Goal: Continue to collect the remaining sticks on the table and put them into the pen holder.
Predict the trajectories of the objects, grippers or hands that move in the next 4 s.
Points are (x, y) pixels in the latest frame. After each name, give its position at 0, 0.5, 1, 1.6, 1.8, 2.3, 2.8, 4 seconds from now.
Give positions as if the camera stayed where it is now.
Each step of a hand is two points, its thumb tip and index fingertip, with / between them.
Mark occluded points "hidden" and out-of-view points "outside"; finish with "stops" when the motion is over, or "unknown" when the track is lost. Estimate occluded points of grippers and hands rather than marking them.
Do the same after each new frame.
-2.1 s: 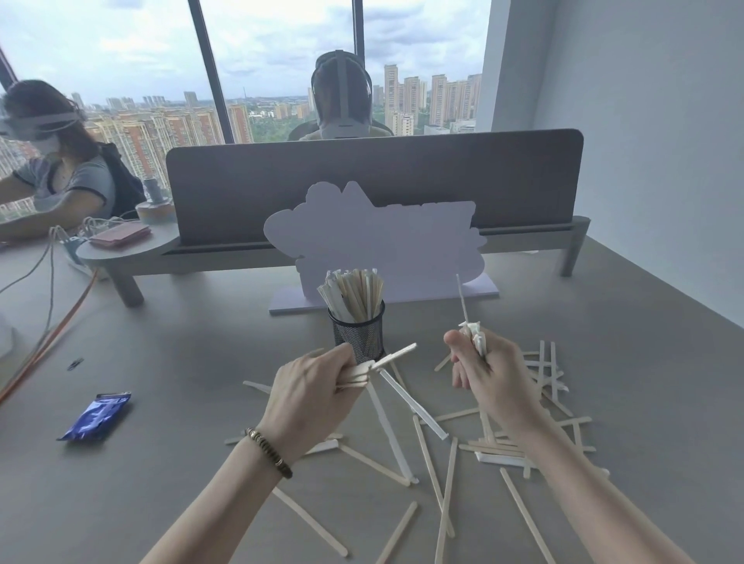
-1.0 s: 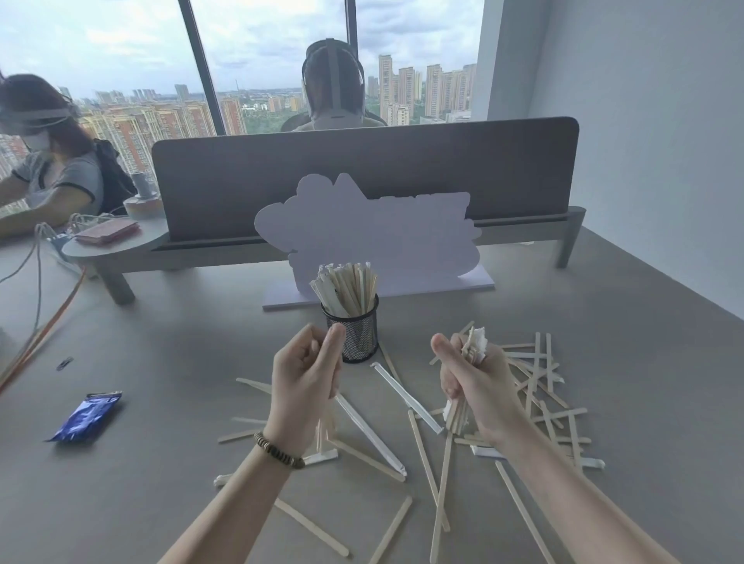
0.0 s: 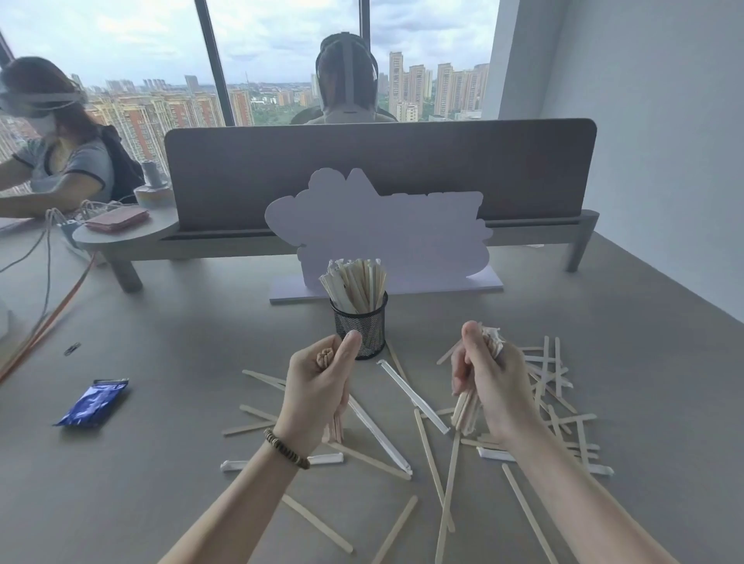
small bunch of wooden sticks: (331, 390) (344, 382) (337, 388) (315, 337) (315, 332) (308, 317) (324, 289) (344, 283)
bunch of wrapped and wooden sticks: (477, 381) (465, 381) (466, 382) (439, 283) (402, 260) (377, 279) stops
left hand: (355, 332)/(332, 378) (344, 357)/(355, 351) (333, 357)/(337, 365) (299, 307)/(298, 323) (294, 309)/(296, 320) (287, 294)/(287, 308) (305, 264)/(307, 276) (337, 281)/(334, 252)
right hand: (469, 321)/(463, 376) (463, 331)/(464, 351) (464, 333)/(461, 355) (450, 236)/(441, 258) (412, 217)/(416, 236) (364, 267)/(377, 269) (361, 287)/(376, 264) (412, 283)/(399, 284)

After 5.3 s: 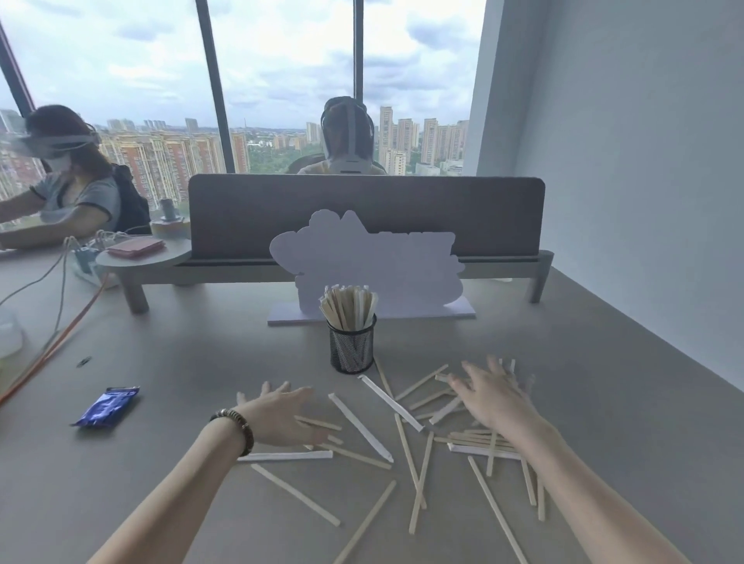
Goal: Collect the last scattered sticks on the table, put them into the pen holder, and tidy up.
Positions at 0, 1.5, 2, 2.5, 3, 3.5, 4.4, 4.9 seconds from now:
handful of wooden and wrapped sticks: (305, 436) (335, 475) (346, 495) (358, 498) (368, 467) (380, 439) (379, 431) (373, 435)
large bunch of wooden sticks: (494, 433) (469, 449) (460, 443) (451, 439) (442, 402) (424, 385) (425, 399) (421, 397)
left hand: (328, 431)/(312, 386) (361, 477)/(344, 464) (377, 510)/(360, 468) (367, 506)/(352, 482) (361, 474)/(364, 455) (371, 439)/(404, 394) (351, 453)/(376, 431) (357, 426)/(372, 416)
right hand: (451, 374)/(462, 364) (477, 465)/(478, 458) (473, 460)/(466, 454) (475, 456)/(464, 446) (454, 409)/(452, 417) (421, 403)/(418, 374) (442, 407)/(427, 385) (437, 403)/(426, 385)

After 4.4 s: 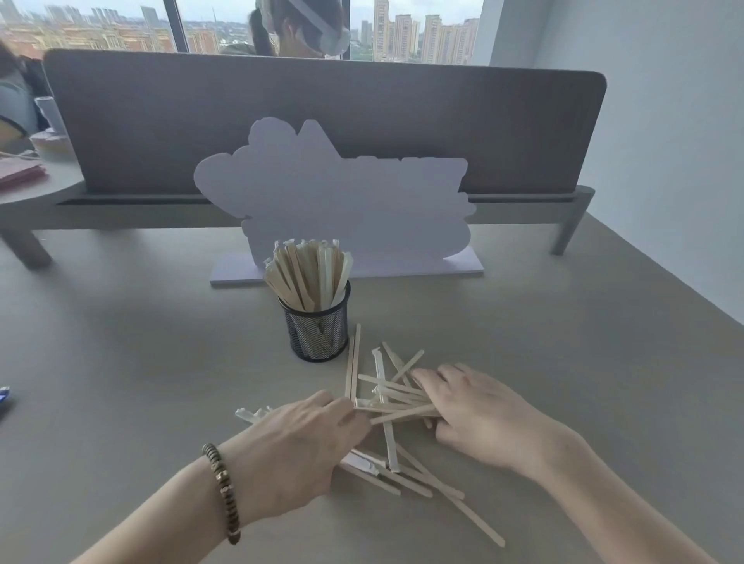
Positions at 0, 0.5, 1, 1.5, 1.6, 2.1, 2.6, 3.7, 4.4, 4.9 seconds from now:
handful of wooden and wrapped sticks: (346, 457) (339, 459) (328, 470) (327, 475) (328, 470) (324, 436) (269, 357) (287, 393) stops
large bunch of wooden sticks: (413, 399) (408, 396) (419, 390) (426, 369) (430, 360) (451, 336) (433, 345) (428, 358) (407, 381) (406, 385)
left hand: (305, 490)/(341, 461) (315, 449)/(338, 430) (315, 450)/(340, 434) (322, 472)/(328, 448) (322, 471)/(330, 453) (339, 434)/(310, 436) (312, 354)/(271, 412) (325, 367)/(280, 420) (328, 355)/(281, 408) (307, 355)/(310, 400)
right hand: (436, 413)/(417, 379) (430, 406)/(415, 379) (433, 396)/(437, 390) (415, 382)/(446, 402) (415, 373)/(448, 405) (406, 337)/(462, 376) (386, 347)/(422, 392) (390, 337)/(407, 386) (362, 341)/(396, 359) (366, 332)/(393, 382)

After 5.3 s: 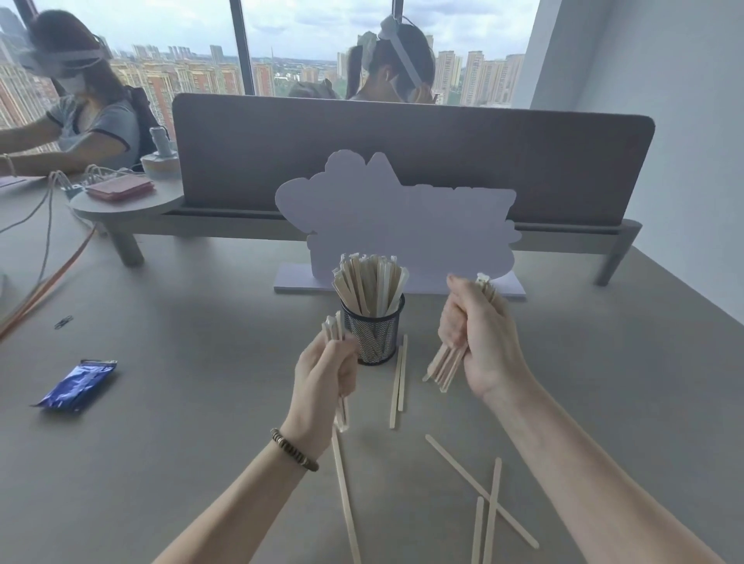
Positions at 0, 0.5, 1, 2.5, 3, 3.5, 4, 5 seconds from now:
handful of wooden and wrapped sticks: (338, 366) (307, 276) (327, 259) (350, 283) (360, 284) (359, 284) hidden hidden
large bunch of wooden sticks: (459, 337) (401, 261) (390, 281) (387, 285) (390, 290) (392, 291) hidden hidden
few thin wooden sticks: hidden hidden hidden hidden hidden hidden (312, 491) (405, 375)
few wooden stir sticks: hidden hidden hidden hidden hidden hidden (436, 401) (442, 535)
left hand: (358, 342)/(346, 351) (293, 238)/(322, 241) (313, 220)/(328, 221) (354, 252)/(344, 229) (353, 246)/(363, 270) (333, 323)/(336, 331) (337, 442)/(351, 422) (381, 390)/(394, 377)
right hand: (446, 276)/(473, 316) (400, 198)/(408, 233) (364, 252)/(380, 271) (393, 255)/(379, 243) (396, 254)/(376, 253) (432, 326)/(422, 330) (447, 403)/(443, 402) (449, 521)/(435, 502)

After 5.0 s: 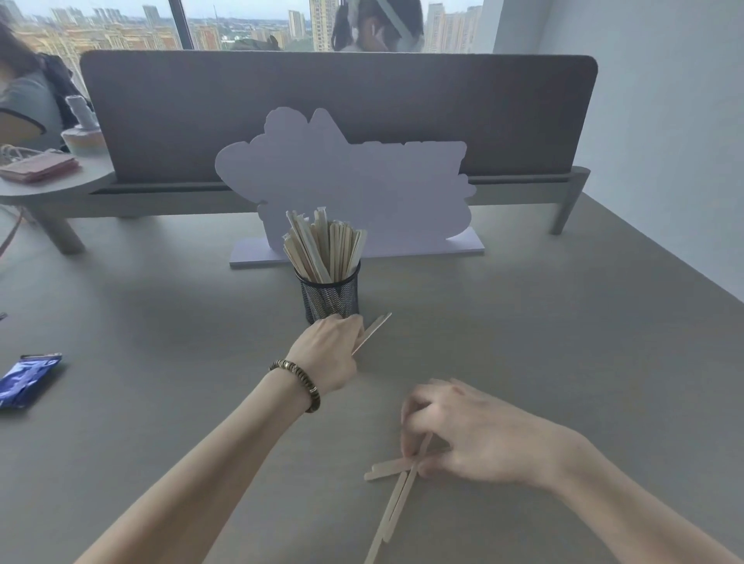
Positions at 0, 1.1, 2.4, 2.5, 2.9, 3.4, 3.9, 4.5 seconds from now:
few thin wooden sticks: (366, 336) (342, 376) (323, 351) (322, 338) (324, 336) (294, 346) (291, 317) (297, 321)
few wooden stir sticks: (403, 477) (376, 444) (354, 378) (357, 346) (402, 339) (401, 355) (396, 339) (403, 327)
left hand: (343, 353)/(356, 339) (304, 383)/(307, 377) (301, 353)/(291, 371) (313, 345)/(292, 373) (322, 337)/(337, 340) (326, 311)/(301, 362) (293, 304)/(319, 322) (305, 322)/(324, 320)
right hand: (409, 463)/(396, 448) (397, 434)/(384, 439) (367, 386)/(378, 404) (370, 373)/(373, 390) (395, 354)/(386, 350) (364, 314)/(387, 365) (402, 306)/(377, 321) (391, 313)/(376, 334)

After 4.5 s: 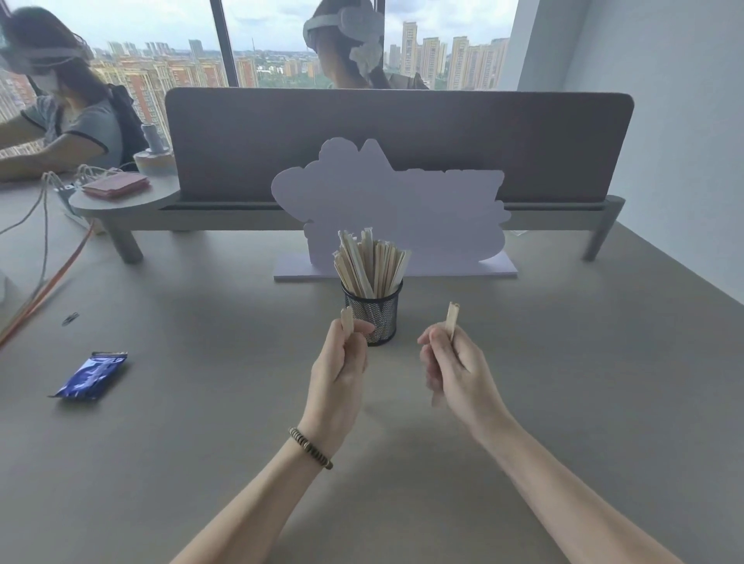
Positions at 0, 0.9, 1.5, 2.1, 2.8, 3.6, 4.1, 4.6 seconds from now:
black mesh pen holder: (373, 313) (373, 313) (373, 313) (373, 313) (372, 314) (373, 313) (426, 317) (539, 309)
few thin wooden sticks: (349, 331) (337, 319) (343, 251) (351, 268) hidden hidden hidden hidden
few wooden stir sticks: (446, 343) (430, 307) (400, 255) (392, 272) hidden hidden hidden hidden
left hand: (357, 332)/(373, 332) (337, 300)/(334, 310) (337, 230)/(333, 251) (358, 270)/(350, 258) (362, 315)/(358, 274) (359, 316)/(362, 289) (402, 318)/(408, 291) (516, 306)/(516, 286)
right hand: (435, 329)/(421, 348) (435, 291)/(425, 295) (397, 251)/(408, 208) (399, 260)/(395, 243) (378, 255)/(365, 234) (409, 255)/(399, 242) (448, 315)/(439, 297) (563, 311)/(554, 293)

